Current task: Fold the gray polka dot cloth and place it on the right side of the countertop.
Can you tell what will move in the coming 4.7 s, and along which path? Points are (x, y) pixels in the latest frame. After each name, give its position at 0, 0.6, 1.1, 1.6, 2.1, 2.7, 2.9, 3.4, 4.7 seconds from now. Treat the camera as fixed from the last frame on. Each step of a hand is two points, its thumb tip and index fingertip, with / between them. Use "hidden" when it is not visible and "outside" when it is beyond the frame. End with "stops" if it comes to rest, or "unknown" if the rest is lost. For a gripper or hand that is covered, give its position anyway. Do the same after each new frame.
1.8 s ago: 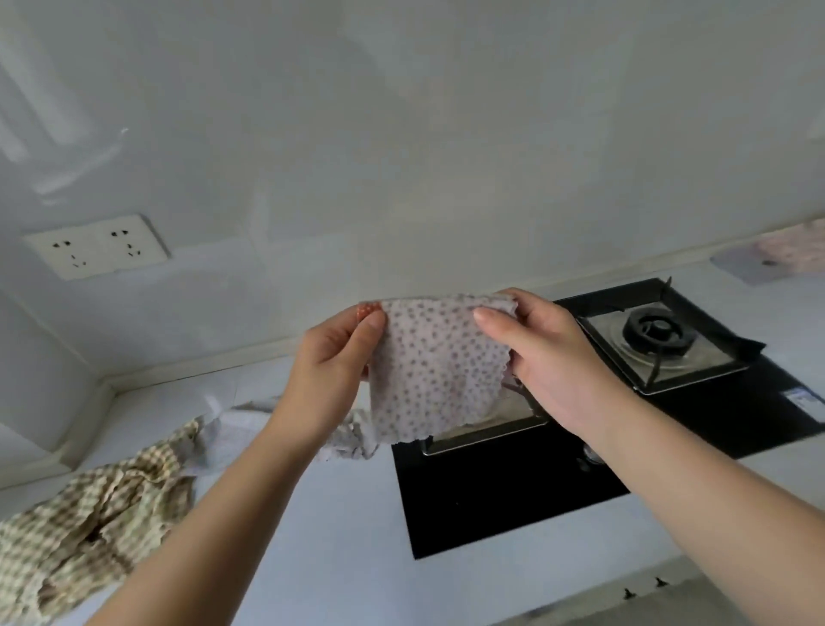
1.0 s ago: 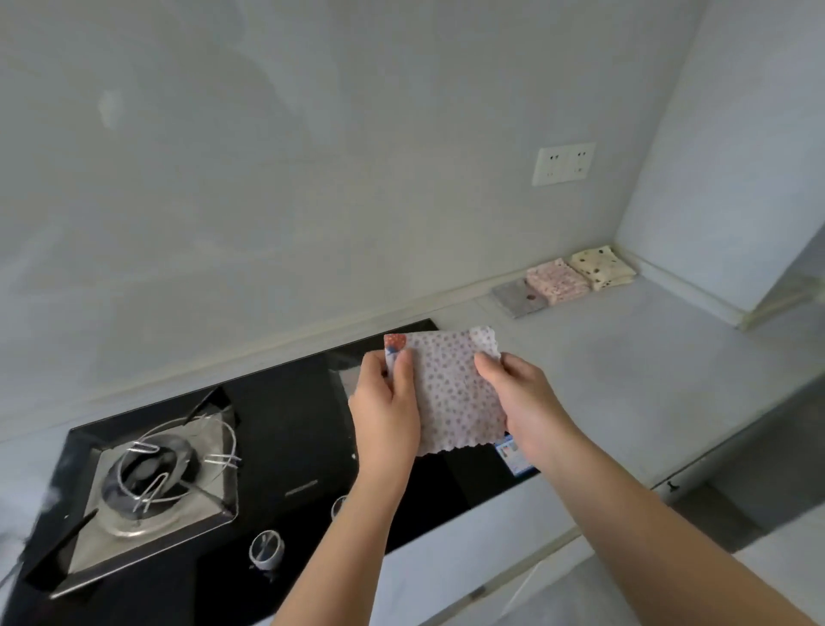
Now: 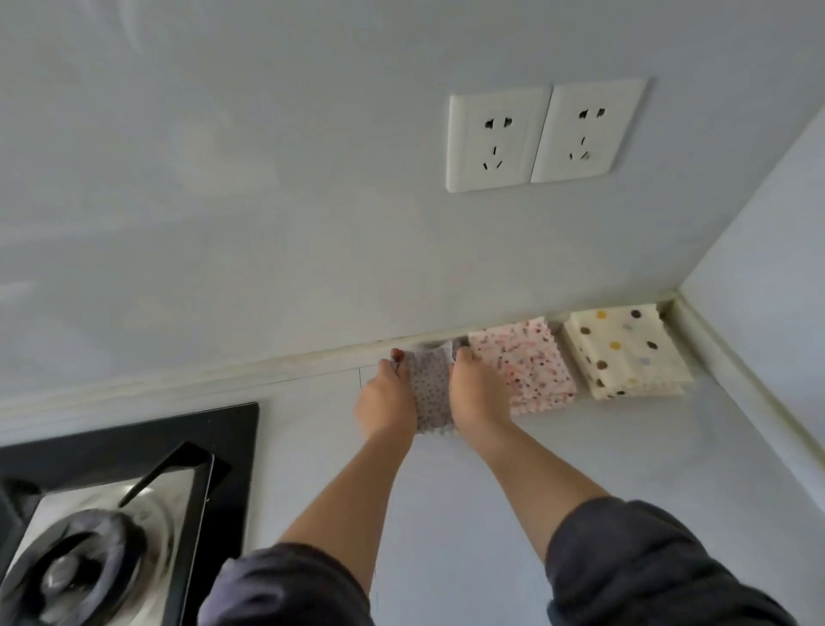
left hand: (395, 359)/(391, 378) (406, 399)/(403, 381) (347, 456)/(334, 407) outside outside outside outside outside outside
right hand: (467, 368)/(466, 356) (451, 415)/(448, 382) (407, 475)/(399, 418) outside outside outside outside outside outside

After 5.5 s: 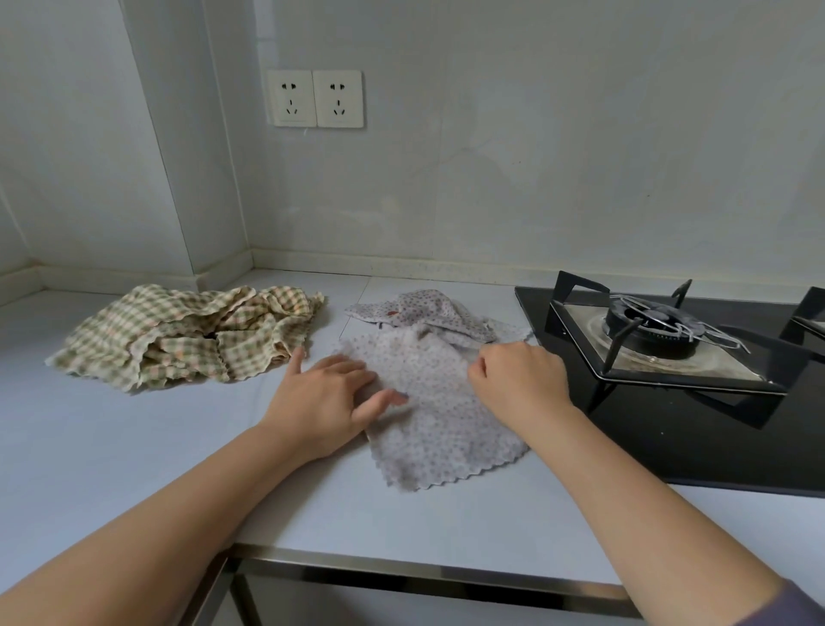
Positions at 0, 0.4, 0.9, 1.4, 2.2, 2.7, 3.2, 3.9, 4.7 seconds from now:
gray polka dot cloth: (432, 407) (423, 405) (414, 391) (415, 373) (397, 379) (401, 379) (410, 379) (410, 393) (412, 394)
left hand: (394, 395)/(382, 386) (381, 391)/(378, 383) (376, 388)/(348, 398) (393, 425)/(382, 400) (324, 341)/(316, 366) (315, 338)/(307, 361) (336, 336)/(321, 363) (321, 355)/(306, 383) (321, 355)/(311, 372)
right hand: (481, 350)/(487, 370) (462, 361)/(478, 388) (404, 432)/(403, 382) (452, 381)/(439, 396) (468, 372)/(451, 347) (479, 363)/(455, 334) (472, 335)/(474, 346) (486, 346)/(503, 364) (488, 343)/(495, 338)

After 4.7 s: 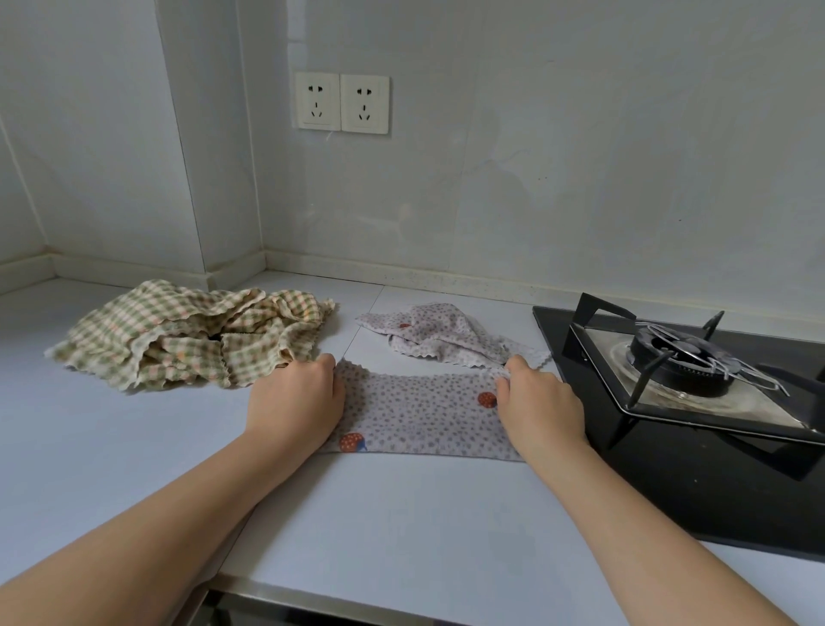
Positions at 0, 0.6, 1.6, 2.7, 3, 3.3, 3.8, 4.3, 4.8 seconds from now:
gray polka dot cloth: (420, 414) (418, 413) (405, 436) (395, 417) (408, 419) (406, 408) (420, 423) (419, 410) (416, 440)
left hand: (328, 367)/(316, 384) (317, 378)/(315, 372) (391, 394)/(357, 391) (329, 358)/(334, 372) (327, 391)/(345, 364) (364, 386)/(381, 368) (363, 381)/(370, 391) (389, 354)/(376, 380) (377, 390)/(367, 403)
right hand: (505, 367)/(512, 361) (504, 368)/(514, 364) (462, 390)/(445, 383) (423, 434)/(383, 382) (443, 405)/(401, 378) (441, 393)/(408, 384) (457, 395)/(461, 406) (455, 367)/(474, 392) (462, 399)/(464, 418)

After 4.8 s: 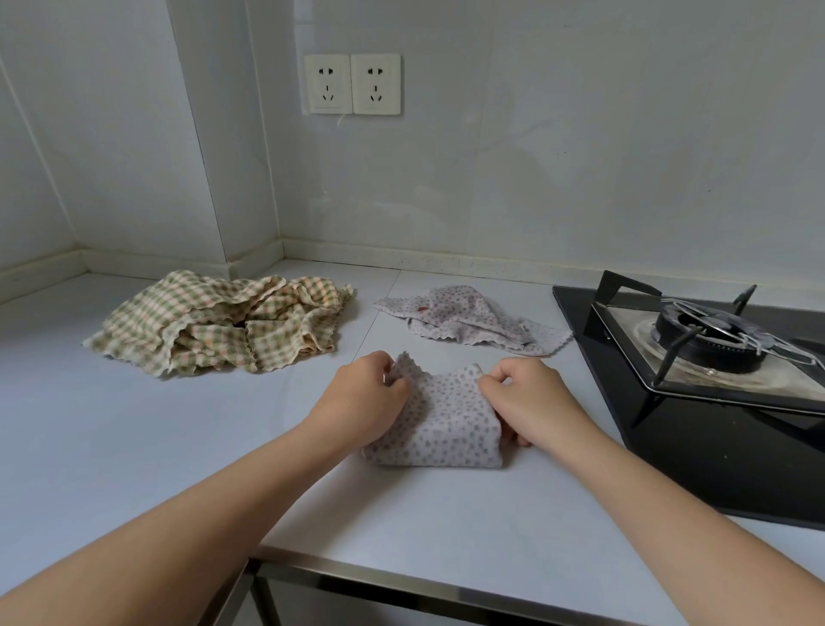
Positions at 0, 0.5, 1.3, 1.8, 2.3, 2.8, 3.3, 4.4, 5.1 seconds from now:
gray polka dot cloth: (438, 419) (458, 418) (454, 368) (478, 410) (468, 412) (477, 433) (468, 420) (449, 364) (436, 377)
left hand: (399, 371)/(389, 385) (463, 458)/(458, 420) (393, 370)/(428, 315) (437, 429)/(452, 423) (422, 415)/(426, 408) (447, 429)/(437, 439) (436, 428)/(452, 400) (420, 357)/(414, 344) (413, 369)/(404, 359)
right hand: (484, 379)/(486, 398) (511, 387)/(470, 367) (485, 363)/(480, 339) (491, 319)/(480, 336) (475, 347)/(484, 372) (467, 346)/(466, 376) (470, 348)/(453, 367) (477, 351)/(483, 335) (461, 373)/(465, 374)

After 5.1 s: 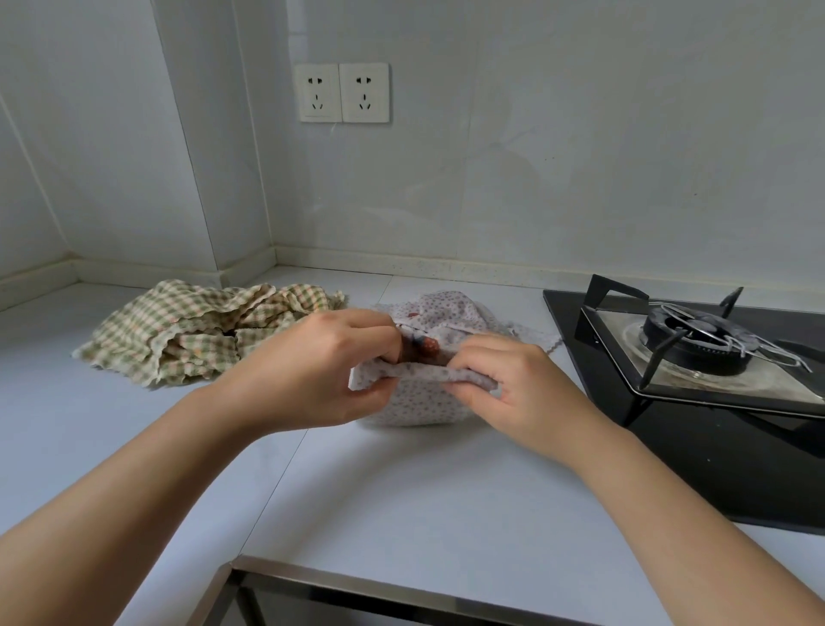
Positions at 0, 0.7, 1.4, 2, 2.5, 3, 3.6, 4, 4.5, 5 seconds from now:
gray polka dot cloth: (419, 385) (433, 390) (438, 386) (439, 397) (456, 388) (432, 419) (427, 448) (414, 449) (423, 433) (417, 442)
left hand: (395, 377)/(387, 367) (393, 382)/(366, 374) (398, 364)/(377, 354) (419, 357)/(417, 341) (403, 354)/(398, 359) (402, 368)/(386, 380) (426, 394)/(421, 394) (393, 413)/(385, 404) (414, 375)/(406, 361) (425, 381)/(417, 379)
right hand: (444, 380)/(449, 381) (455, 371)/(466, 368) (467, 356)/(483, 351) (460, 368)/(460, 316) (479, 328)/(482, 336) (454, 365)/(456, 375) (472, 366)/(470, 351) (442, 384)/(439, 370) (443, 381)/(438, 351) (434, 389)/(423, 364)

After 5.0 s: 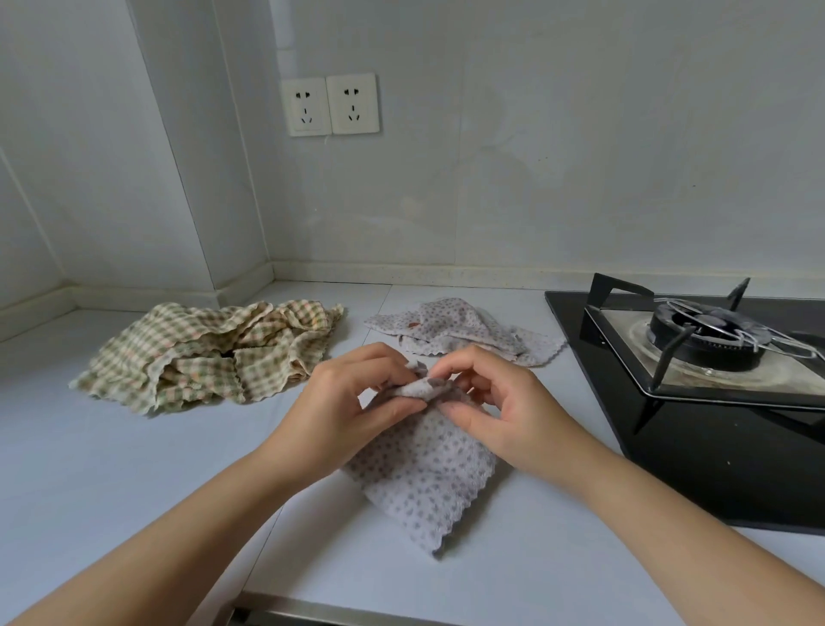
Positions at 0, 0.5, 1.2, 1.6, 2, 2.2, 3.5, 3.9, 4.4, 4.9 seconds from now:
gray polka dot cloth: (423, 462) (412, 387) (413, 369) (395, 377) (397, 366) (401, 382) (430, 415) (412, 397) (437, 285) (445, 528)
left hand: (427, 398)/(419, 394) (386, 335)/(390, 339) (379, 333)/(380, 333) (370, 339)/(377, 333) (370, 326)/(368, 322) (368, 331)/(373, 328) (378, 365)/(389, 334) (355, 322)/(368, 295) (390, 257)/(389, 191) outside/(452, 516)
right hand: (438, 405)/(424, 379) (460, 404)/(434, 369) (436, 427)/(443, 405) (427, 432)/(430, 413) (425, 434)/(438, 418) (424, 439)/(426, 426) (448, 385)/(454, 327) (416, 319)/(416, 320) (481, 262)/(473, 232) (527, 591)/(463, 552)

